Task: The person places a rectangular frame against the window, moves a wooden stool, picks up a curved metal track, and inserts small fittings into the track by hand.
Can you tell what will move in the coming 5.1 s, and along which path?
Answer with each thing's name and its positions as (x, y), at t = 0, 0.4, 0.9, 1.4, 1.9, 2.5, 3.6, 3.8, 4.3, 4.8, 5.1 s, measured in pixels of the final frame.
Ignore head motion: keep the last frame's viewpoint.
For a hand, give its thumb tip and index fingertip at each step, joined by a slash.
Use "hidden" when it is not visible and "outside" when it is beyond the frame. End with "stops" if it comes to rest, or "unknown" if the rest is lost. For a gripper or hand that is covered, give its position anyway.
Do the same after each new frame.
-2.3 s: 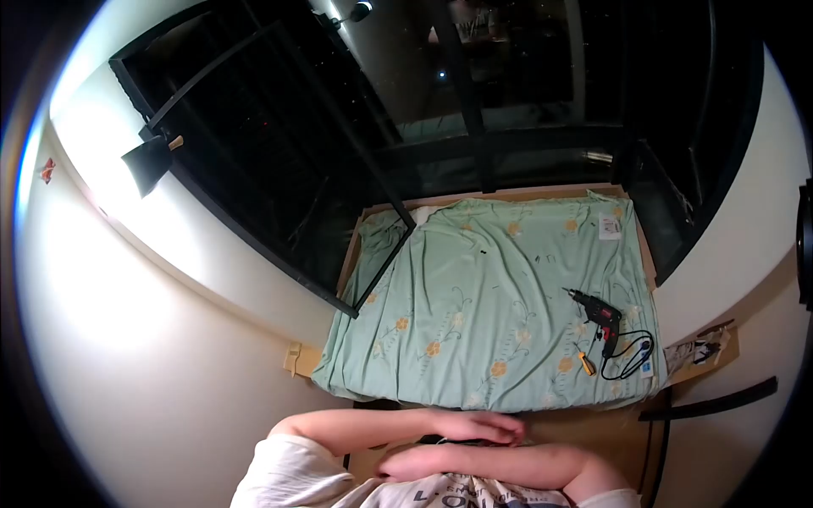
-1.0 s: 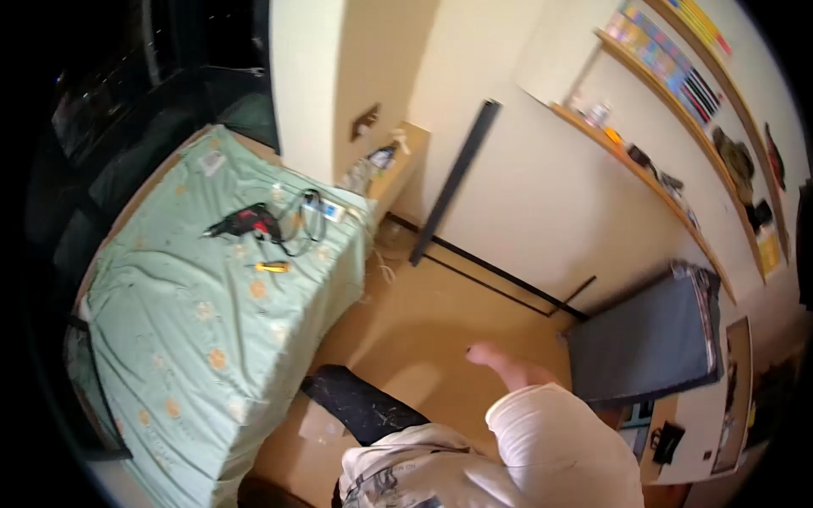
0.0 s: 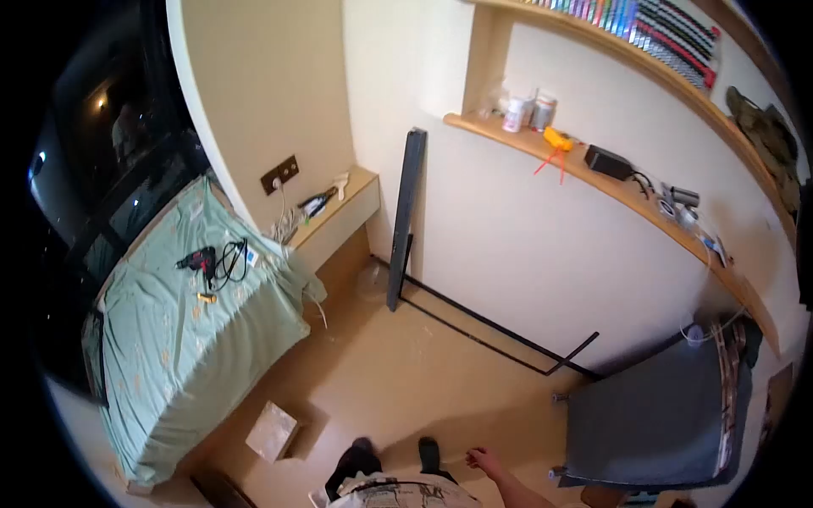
long dark grey metal track: (405, 222) (405, 222) (405, 222) (418, 216) (391, 193) (422, 240) (275, 359) (248, 334) (180, 283) (157, 252) (125, 260)

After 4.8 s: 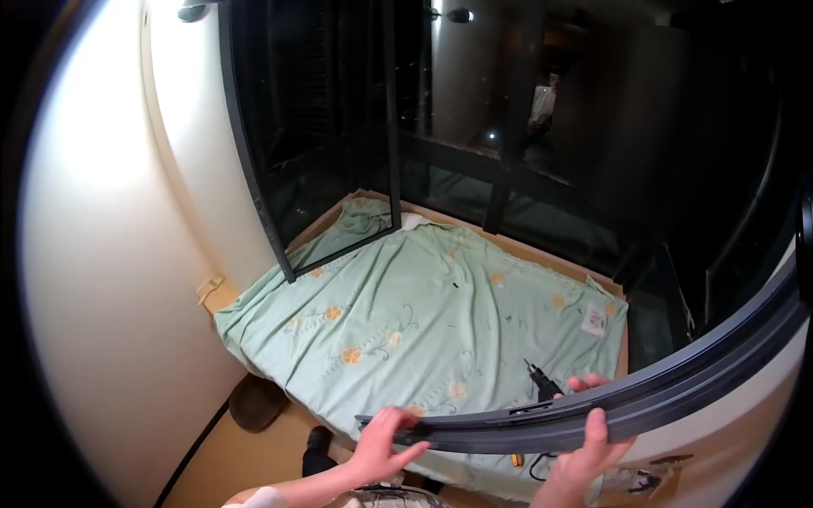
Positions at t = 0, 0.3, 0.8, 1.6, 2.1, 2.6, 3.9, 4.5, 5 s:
long dark grey metal track: (565, 419) (475, 361) (445, 325) (437, 327) (395, 306) (437, 338) (437, 342) (438, 340) (447, 342)
left hand: (427, 443)/(416, 424) (410, 385)/(418, 366) (416, 360)/(408, 352) (410, 363)/(403, 355) unknown
right hand: (596, 412)/(625, 369) (526, 309)/(562, 274) (431, 260)/(473, 234) (410, 264)/(466, 252) (399, 271)/(456, 250) (407, 276)/(465, 255) (406, 275)/(486, 250) (407, 271)/(482, 248) (412, 274)/(468, 253)

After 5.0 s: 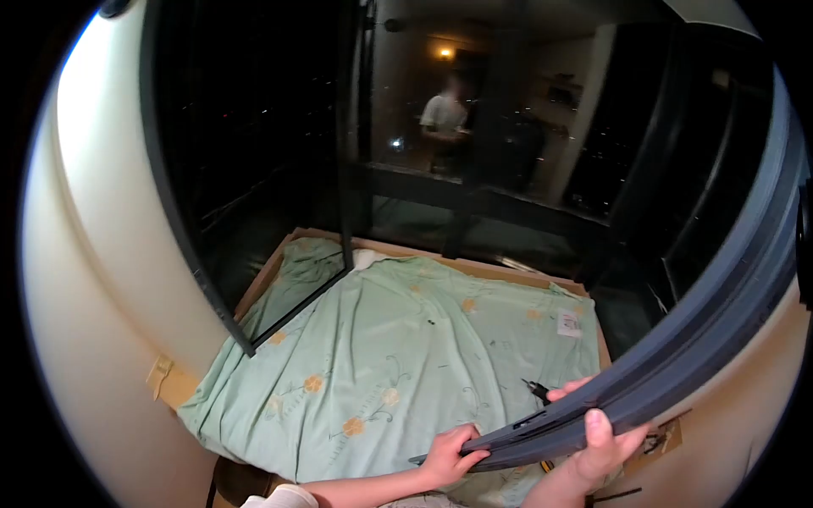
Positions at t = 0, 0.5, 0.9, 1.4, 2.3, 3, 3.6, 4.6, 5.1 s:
long dark grey metal track: (559, 429) (558, 380) (555, 376) (570, 375) (561, 398) (560, 396) (555, 402) (555, 397) (561, 404)
left hand: (488, 453)/(476, 444) (481, 440)/(470, 436) (480, 433)/(473, 425) (517, 422)/(515, 400) (511, 432)/(504, 415) (489, 429)/(504, 424) (489, 434)/(500, 427) (497, 433)/(496, 415) (500, 438)/(498, 421)
right hand: (597, 413)/(614, 364) (557, 405)/(581, 371) (551, 393)/(571, 363) (560, 396)/(568, 363) (547, 411)/(560, 366) (528, 413)/(548, 395) (526, 417)/(551, 398) (515, 421)/(534, 395) (520, 425)/(530, 406)

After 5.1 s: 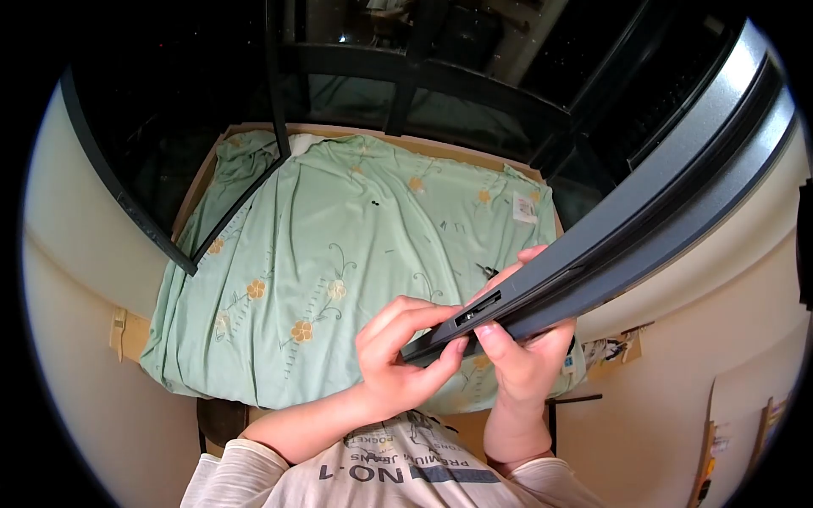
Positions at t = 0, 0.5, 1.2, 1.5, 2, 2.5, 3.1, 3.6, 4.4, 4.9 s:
long dark grey metal track: (540, 287) (530, 281) (529, 282) (526, 280) (518, 278) (508, 251) (507, 251) (502, 255) (503, 263) (513, 273)
left hand: (457, 335)/(452, 311) (456, 329)/(450, 302) (454, 331)/(450, 303) (450, 330)/(446, 303) (447, 329)/(439, 300) (439, 311)/(434, 279) (444, 304)/(441, 274) (443, 307)/(436, 278) (444, 314)/(434, 284) (449, 317)/(443, 290)
right hand: (484, 317)/(497, 288) (480, 315)/(491, 285) (475, 319)/(481, 295) (473, 317)/(481, 291) (468, 315)/(473, 297) (465, 284)/(482, 254) (468, 282)/(490, 250) (460, 286)/(478, 260) (461, 292)/(477, 265) (469, 300)/(480, 275)

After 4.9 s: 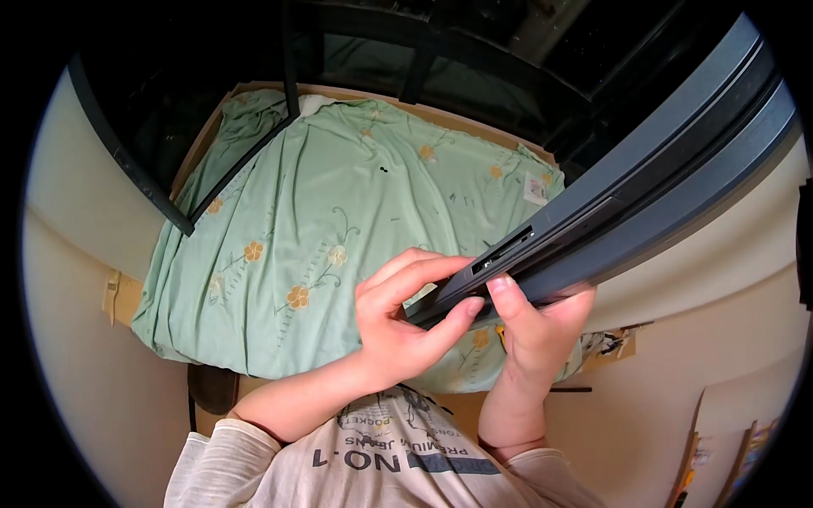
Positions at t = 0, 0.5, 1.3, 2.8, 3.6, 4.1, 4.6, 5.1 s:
long dark grey metal track: (549, 251) (549, 251) (549, 252) (560, 248) (517, 272) (531, 223) (516, 232) (499, 172)
left hand: (469, 294)/(467, 263) (466, 298)/(463, 264) (468, 299)/(463, 268) (467, 296)/(463, 273) (455, 298)/(452, 281) (450, 266)/(438, 249) (469, 272)/(437, 253) (442, 179)/(480, 136)
right hand: (499, 277)/(513, 249) (496, 273)/(511, 243) (497, 283)/(510, 257) (558, 255)/(696, 222) (527, 234)/(586, 188) (631, 194)/(760, 89) (475, 239)/(498, 152) (484, 193)/(513, 122)

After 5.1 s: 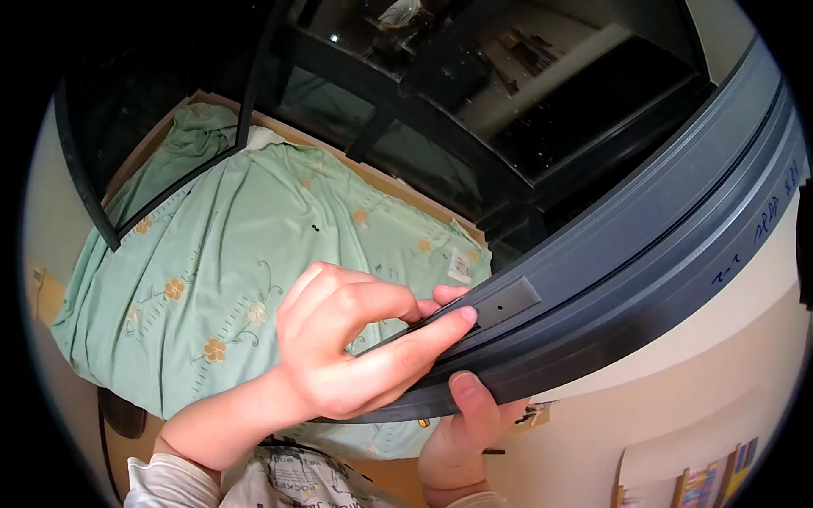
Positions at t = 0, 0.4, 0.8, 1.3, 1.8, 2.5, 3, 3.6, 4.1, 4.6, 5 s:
long dark grey metal track: (470, 349) (484, 359) (479, 358) (472, 372) (515, 388) (524, 412) (537, 418) (537, 410) (546, 430) (545, 466) (537, 483)
left hand: (405, 332)/(462, 320) (416, 323)/(486, 318) (415, 324)/(472, 304) (426, 332)/(463, 305) (475, 360)/(523, 332) (474, 395)/(511, 381) (483, 407)/(518, 390) (478, 392)/(509, 385) (489, 429)/(538, 366) (496, 475)/(532, 417) (487, 480)/(526, 432)
right hand: (455, 376)/(490, 288) (456, 382)/(501, 289) (452, 393)/(495, 337) (448, 406)/(505, 340) (453, 427)/(506, 349) (441, 456)/(503, 380) (446, 459)/(508, 388) (455, 454)/(507, 386) (444, 473)/(518, 409) outside/(506, 448) outside/(501, 466)

